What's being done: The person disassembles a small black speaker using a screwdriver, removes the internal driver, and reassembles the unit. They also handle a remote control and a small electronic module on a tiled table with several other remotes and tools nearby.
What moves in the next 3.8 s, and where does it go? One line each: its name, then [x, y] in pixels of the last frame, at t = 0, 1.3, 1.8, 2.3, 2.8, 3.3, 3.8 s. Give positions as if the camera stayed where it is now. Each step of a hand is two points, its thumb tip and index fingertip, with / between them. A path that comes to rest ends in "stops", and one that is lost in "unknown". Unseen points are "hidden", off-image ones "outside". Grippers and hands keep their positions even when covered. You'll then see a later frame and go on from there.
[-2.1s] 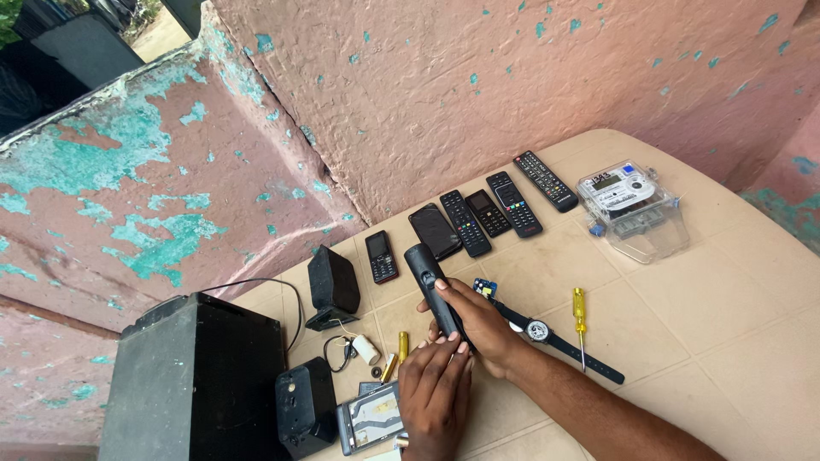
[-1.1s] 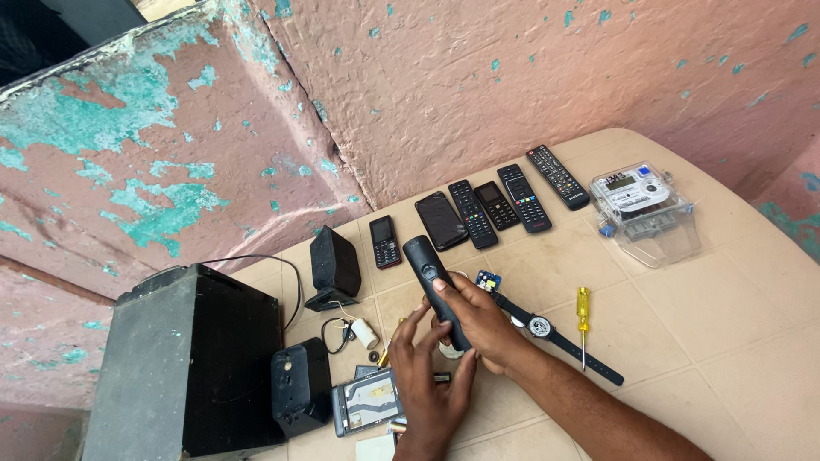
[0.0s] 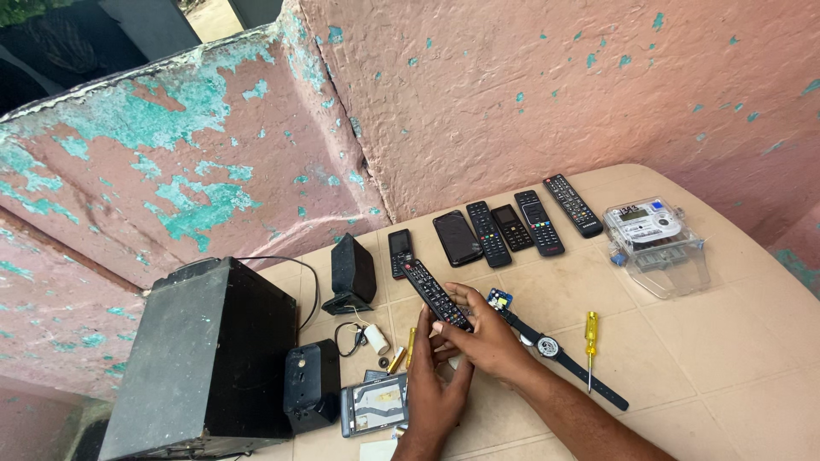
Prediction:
black Samsung remote: [436, 296] [418, 241] [416, 248] stops
black Samsung remote: [573, 205] [573, 205] [568, 202] [565, 201] [564, 203] [553, 210] [545, 213]
left hand: [467, 356]/[424, 307] [430, 267]/[419, 248] [473, 287]/[458, 258] [502, 315]/[491, 286] [490, 321]/[483, 298] [483, 322]/[478, 302] [485, 327]/[475, 305]
right hand: [436, 324]/[446, 286] [566, 256]/[576, 222] [562, 253]/[565, 220] [559, 245]/[571, 227] [564, 234]/[579, 219] [565, 241]/[573, 220] [558, 247]/[559, 224]

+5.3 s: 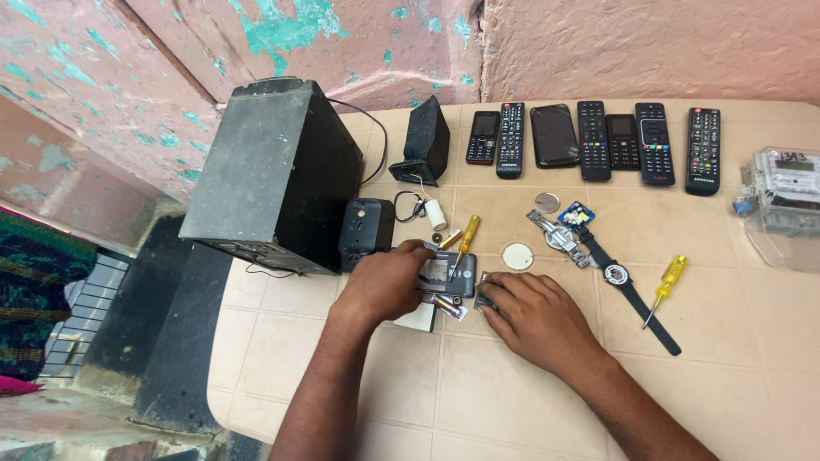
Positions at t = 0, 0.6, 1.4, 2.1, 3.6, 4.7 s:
smartphone without back cover: [439, 271] [465, 245] [561, 248] [591, 261] [576, 259] [596, 233]
black phone battery: hidden hidden [425, 267] [449, 253] [428, 255] [427, 242]
grey labelled phone battery: [487, 293] [501, 269] stops
left hand: [412, 289]/[431, 253] [449, 281]/[437, 222] [436, 273]/[415, 247] [440, 253]/[438, 233] [430, 249]/[424, 239] [426, 239]/[418, 221]
right hand: [487, 312]/[486, 289] [526, 280]/[528, 267] [587, 248]/[565, 237] [637, 231]/[566, 213] [588, 244]/[566, 229] [561, 252]/[604, 209]

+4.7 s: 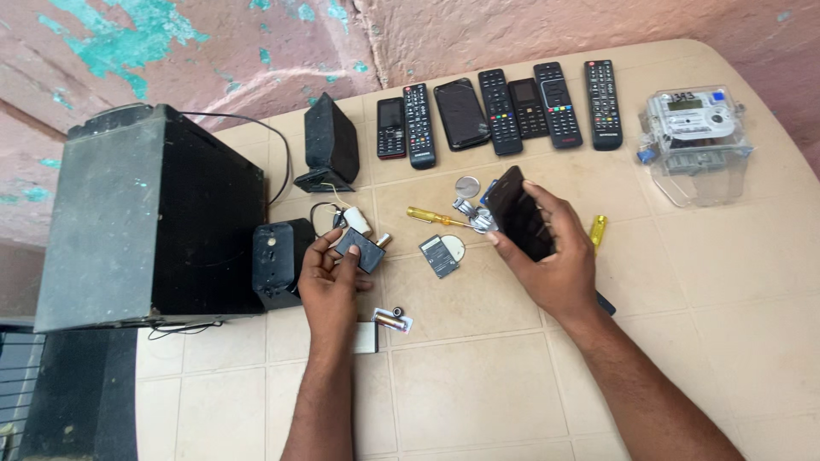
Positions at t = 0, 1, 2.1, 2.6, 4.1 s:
smartphone without back cover: [519, 215] [533, 229] [516, 230] [485, 217] [508, 214]
black phone battery: [359, 250] [390, 267] [387, 283] stops
left hand: [354, 249]/[342, 231] [417, 284]/[414, 265] [489, 257]/[470, 224] [464, 244]/[444, 214] [476, 234]/[463, 199]
right hand: [492, 238]/[525, 184] [502, 225]/[525, 182] [554, 214]/[561, 190] [534, 220]/[550, 196] [502, 238]/[488, 210]

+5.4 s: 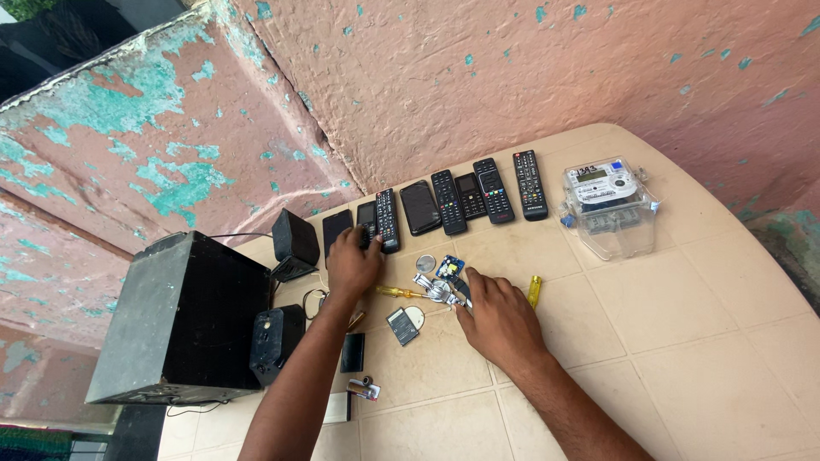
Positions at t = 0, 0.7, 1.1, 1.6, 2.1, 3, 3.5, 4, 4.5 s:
black remote with glossy panel: [493, 191] [493, 191] [493, 191] [496, 187] [506, 183] [506, 183] [506, 183] [506, 183] [507, 176]
slim black remote: [448, 202] [448, 202] [448, 202] [448, 202] [448, 202] [448, 202] [449, 195] [454, 180] [457, 197]
left hand: [375, 239]/[360, 227] [483, 242]/[480, 201] [531, 217]/[532, 190] [502, 225]/[489, 187] [490, 225]/[478, 184] [509, 222]/[507, 195] [461, 234]/[444, 198] [479, 221]/[477, 195] [516, 215]/[508, 184]
right hand: [459, 310]/[474, 271] [454, 313]/[469, 280] [456, 310]/[471, 298] [457, 302]/[474, 281] [459, 302]/[473, 280] [465, 307]/[472, 283] [456, 307]/[470, 276] [458, 304]/[470, 278] [464, 306]/[470, 286]

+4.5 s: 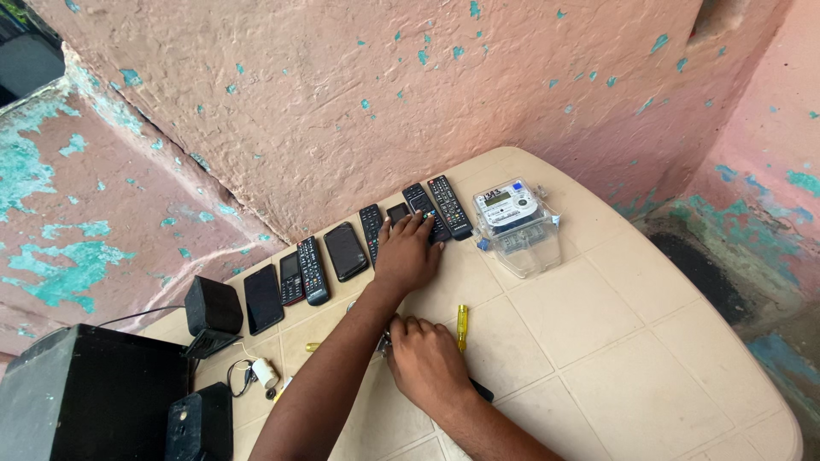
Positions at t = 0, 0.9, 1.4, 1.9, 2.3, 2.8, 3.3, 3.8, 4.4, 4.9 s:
black Samsung remote: [313, 270] [313, 270] [313, 270] [313, 270] [310, 269] [333, 261] stops
black and red keypad phone: [291, 278] [291, 278] [291, 278] [291, 278] [291, 278] [290, 274] [309, 264] [312, 271] stops
smartphone without back cover: [263, 298] [263, 298] [263, 298] [263, 298] [263, 298] [263, 298] [263, 298] [268, 294] [278, 285] [278, 285]
left hand: [440, 246]/[428, 216] [385, 275]/[370, 238] [351, 278]/[349, 253] [356, 281]/[358, 255] [330, 302]/[314, 268] [331, 296]/[310, 264] [323, 293]/[317, 268] [294, 317]/[278, 307] [280, 338]/[270, 319] [231, 420]/[186, 411]

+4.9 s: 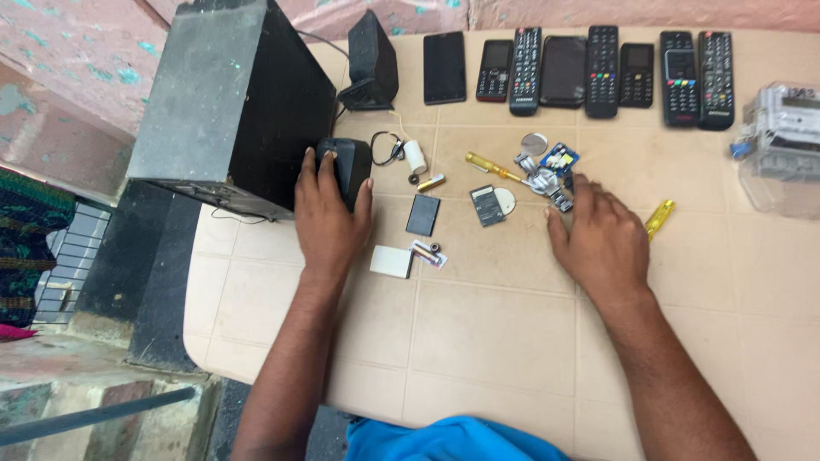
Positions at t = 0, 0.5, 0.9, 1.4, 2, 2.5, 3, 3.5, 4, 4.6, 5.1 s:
yellow screwdriver: [659, 219] [659, 219] [659, 219] [659, 219] [659, 219] [659, 219] [659, 219] [659, 219] hidden hidden [527, 202]
small black speaker: [345, 169] [342, 171] [351, 171] [422, 173] [561, 189] [551, 189] [529, 182] [518, 189] [673, 163] [761, 177] [655, 177]
left hand: [369, 187]/[330, 155] [373, 196]/[314, 159] [374, 197]/[316, 163] [433, 211]/[385, 163] [557, 258]/[534, 181] [547, 258]/[516, 178] [529, 228]/[493, 163] [509, 229]/[487, 169] [576, 260]/[592, 220] [626, 229]/[622, 214] [550, 219]/[542, 194]
right hand: [552, 214]/[582, 178] [547, 220]/[576, 189] [553, 219]/[583, 185] [522, 223]/[550, 174] [561, 212]/[566, 171] [554, 212]/[560, 181] [548, 216]/[560, 171] [544, 219]/[565, 158] [744, 145]/[678, 123] outside/[745, 120] [733, 162]/[632, 138]

